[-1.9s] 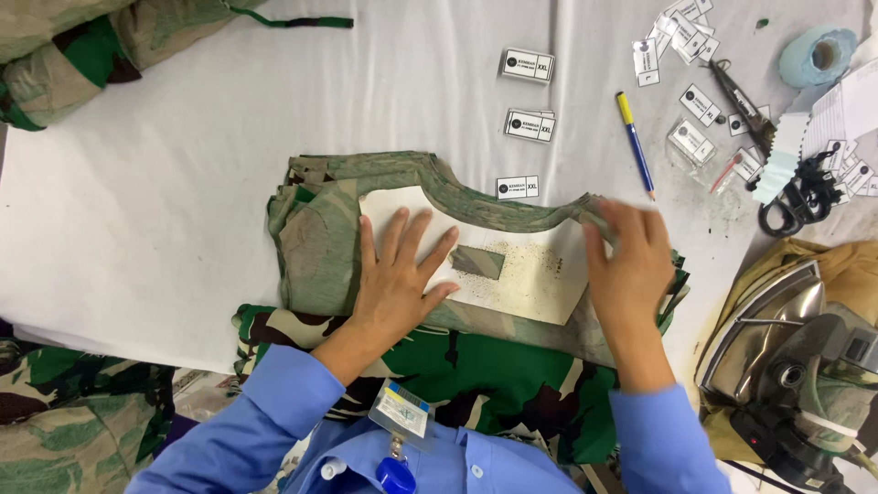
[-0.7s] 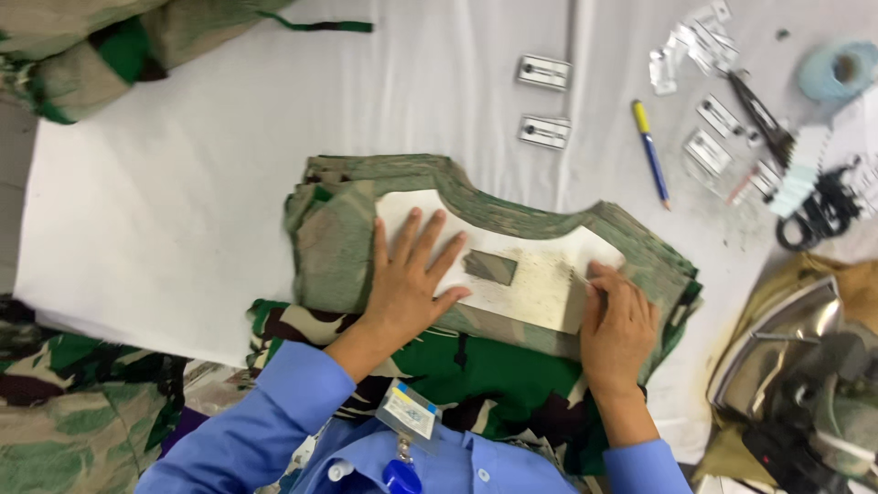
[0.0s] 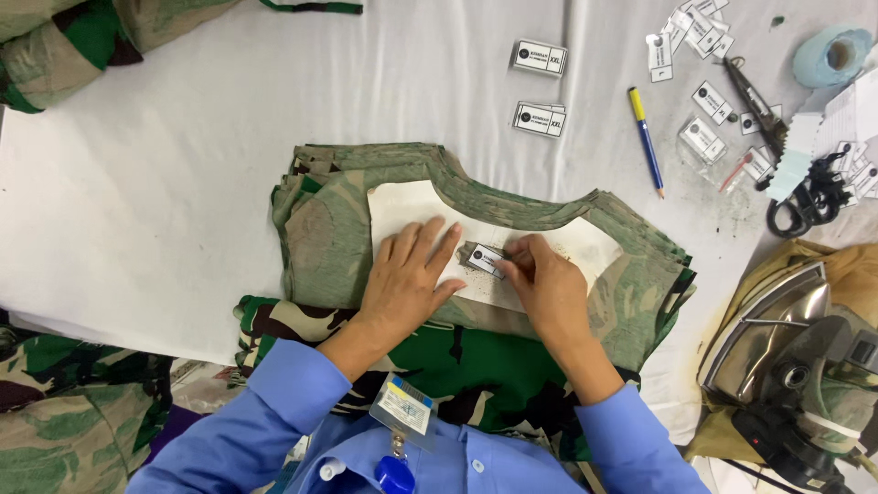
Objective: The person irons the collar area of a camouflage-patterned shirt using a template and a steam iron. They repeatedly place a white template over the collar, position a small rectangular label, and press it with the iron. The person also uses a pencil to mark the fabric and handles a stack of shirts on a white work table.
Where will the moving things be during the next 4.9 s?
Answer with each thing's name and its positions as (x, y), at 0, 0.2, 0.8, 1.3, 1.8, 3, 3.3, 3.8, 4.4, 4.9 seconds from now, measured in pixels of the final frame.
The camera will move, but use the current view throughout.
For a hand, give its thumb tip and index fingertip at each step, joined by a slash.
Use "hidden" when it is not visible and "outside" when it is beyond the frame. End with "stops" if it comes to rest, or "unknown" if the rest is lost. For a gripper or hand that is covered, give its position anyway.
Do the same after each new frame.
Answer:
white collar template with cutout: (491, 255) (491, 255) (491, 255) (491, 255) (491, 255) (478, 226) (476, 99) stops
steam iron: (793, 368) (793, 368) (793, 368) (786, 368) (599, 313) (795, 384) (798, 376) stops
camouflage shirt panel: (453, 364) (453, 364) (453, 364) (453, 364) (453, 364) (453, 364) (453, 364) (433, 374) (434, 367) (492, 277)
left hand: (463, 283)/(457, 229) (462, 285)/(457, 231) (459, 290)/(468, 247) (437, 283)/(465, 248) (436, 286)/(466, 250) (349, 183)/(344, 178) (352, 378)/(357, 350) (329, 390)/(322, 371) (335, 390)/(341, 391) (387, 237)/(363, 210)
right hand: (501, 266)/(512, 257) (518, 285)/(515, 266) (523, 290)/(514, 260) (852, 362)/(853, 381) (615, 333)/(635, 295) (824, 414)/(833, 362) (556, 421)/(560, 424) (561, 403)/(577, 385) (662, 364)/(653, 356) (629, 284)/(650, 256)

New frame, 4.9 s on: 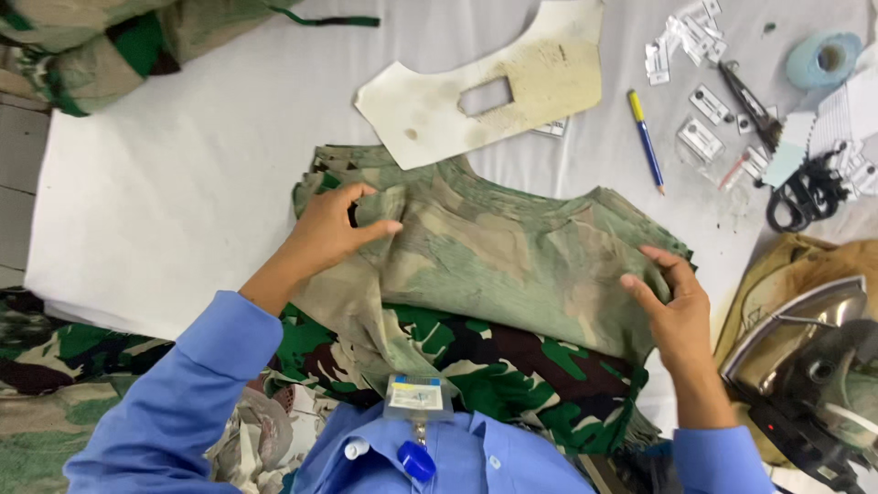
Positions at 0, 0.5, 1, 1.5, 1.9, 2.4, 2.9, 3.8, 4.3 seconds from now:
white collar template with cutout: (484, 96) (484, 96) (488, 105) (485, 286) (486, 259) stops
left hand: (396, 228)/(373, 205) (425, 264)/(425, 208) (397, 92)/(379, 89) (403, 234)/(404, 222) (412, 202)/(403, 191) (464, 278)/(459, 227) stops
right hand: (627, 275)/(647, 248) (594, 282)/(568, 251) (606, 260)/(613, 238) (592, 298)/(595, 306) (585, 272)/(590, 284) (580, 281)/(586, 253) (538, 141)/(551, 111) (571, 156)/(569, 142) (551, 157)/(545, 151)

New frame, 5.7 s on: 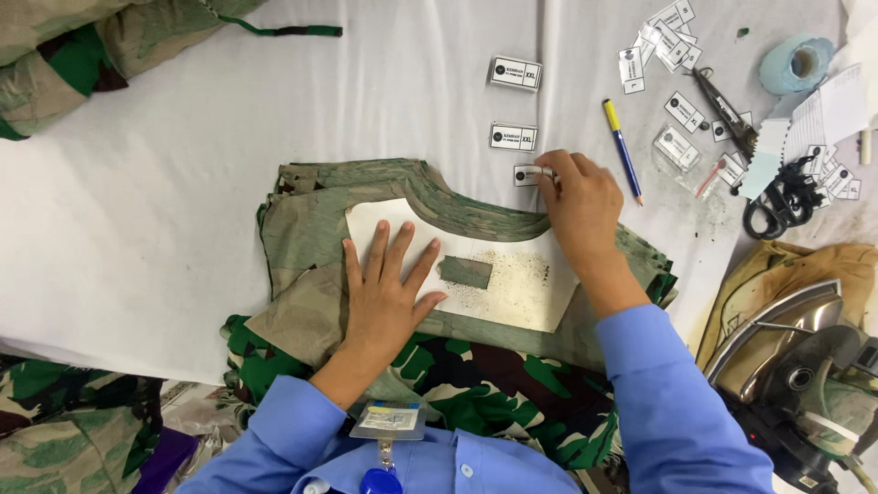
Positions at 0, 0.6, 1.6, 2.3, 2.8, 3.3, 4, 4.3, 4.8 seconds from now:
white collar template with cutout: (469, 270) (469, 270) (469, 270) (469, 270) (469, 270) (469, 270) (474, 275) (446, 178) (427, 110)
steam iron: (798, 377) (798, 377) (798, 377) (793, 377) (683, 359) (544, 312) (724, 363) (779, 379) (779, 379)
small XXL size label: (532, 176) (530, 173) (472, 285) (466, 278) stops
camouflage shirt panel: (473, 381) (473, 381) (473, 381) (473, 381) (473, 381) (473, 381) (473, 381) (473, 381) (417, 367)
left hand: (446, 292)/(438, 243) (443, 292)/(437, 243) (440, 287)/(438, 265) (418, 298)/(448, 270) (416, 299)/(445, 270) (429, 300)/(437, 265) (359, 233)/(360, 231) (284, 217)/(255, 187) (286, 297)/(288, 298)
right hand: (541, 178)/(545, 167) (540, 177)/(550, 170) (487, 277)/(493, 273) (840, 361)/(847, 377) (729, 338)/(731, 325) (521, 348)/(535, 306) unknown

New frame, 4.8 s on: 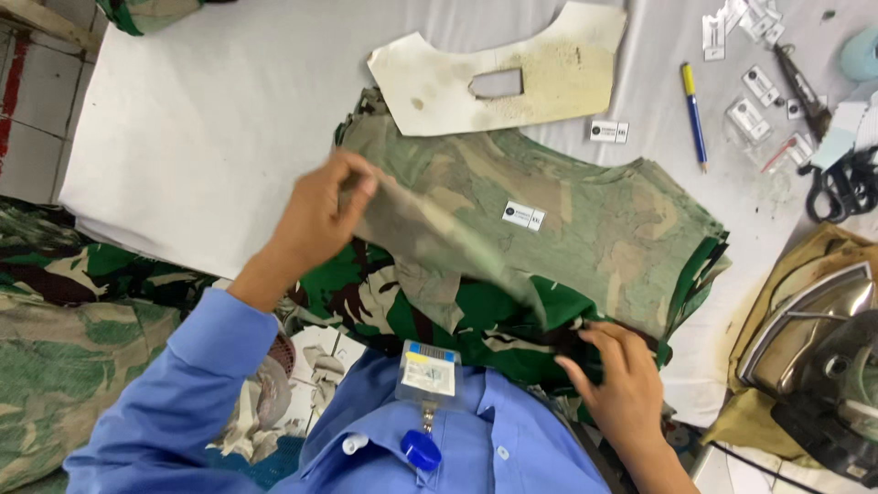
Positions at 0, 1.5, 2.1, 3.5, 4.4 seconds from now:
white collar template with cutout: (497, 84) (497, 84) (497, 84) (528, 225) (521, 203)
camouflage shirt panel: (473, 281) (514, 216) (525, 207) stops
left hand: (372, 181)/(371, 185) (471, 313)/(475, 314) (463, 207)/(461, 125) (428, 182)/(414, 176) (504, 228)/(509, 173)
right hand: (578, 345)/(590, 329) (684, 237)/(708, 231) (666, 226)/(683, 203) (627, 232)/(639, 236) (625, 232)/(631, 211)

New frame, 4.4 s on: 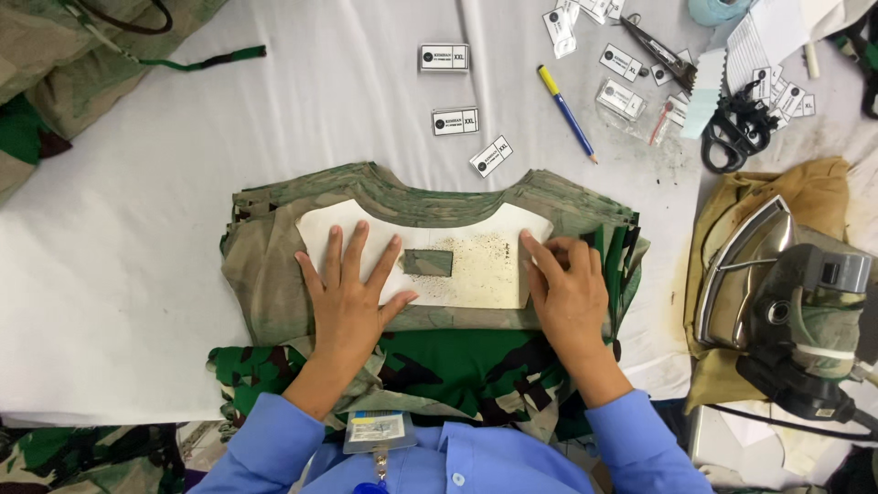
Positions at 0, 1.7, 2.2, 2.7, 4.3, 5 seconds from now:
white collar template with cutout: (429, 261) (429, 261) (429, 261) (429, 261) (418, 261) (368, 122)
steam iron: (782, 309) (782, 309) (774, 301) (768, 295) hidden (761, 302)
camouflage shirt panel: (432, 373) (432, 373) (432, 373) (432, 373) (432, 373) (420, 276)
left hand: (416, 290)/(400, 239) (403, 297)/(393, 251) (384, 293)/(403, 254) (388, 295)/(400, 253) (275, 229)/(270, 225) (290, 281)/(293, 285)
right hand: (532, 257)/(528, 237) (501, 264)/(517, 251) unknown

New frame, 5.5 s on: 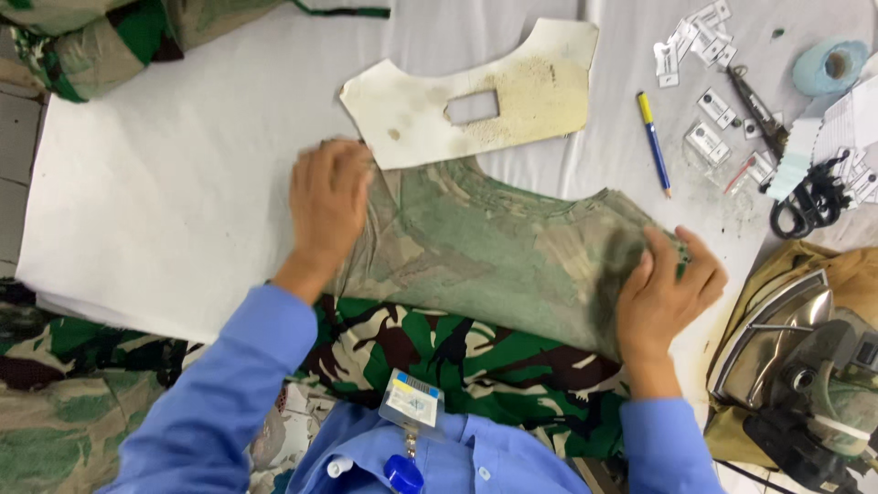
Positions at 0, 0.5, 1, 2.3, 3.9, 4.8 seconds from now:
white collar template with cutout: (472, 107) (472, 107) (502, 226) (505, 251) stops
small XXL size label: hidden hidden (549, 118) (616, 193) (575, 252) (501, 251)
left hand: (376, 171)/(375, 153) (379, 120)/(341, 95) (394, 200)/(380, 181) (475, 268)/(476, 218) (481, 270)/(481, 222) (470, 272)/(481, 236)
right hand: (639, 247)/(644, 233) (600, 258)/(627, 228) (663, 285)/(633, 249) (596, 181)/(608, 163) (590, 261)/(587, 257) (870, 348)/(854, 362)

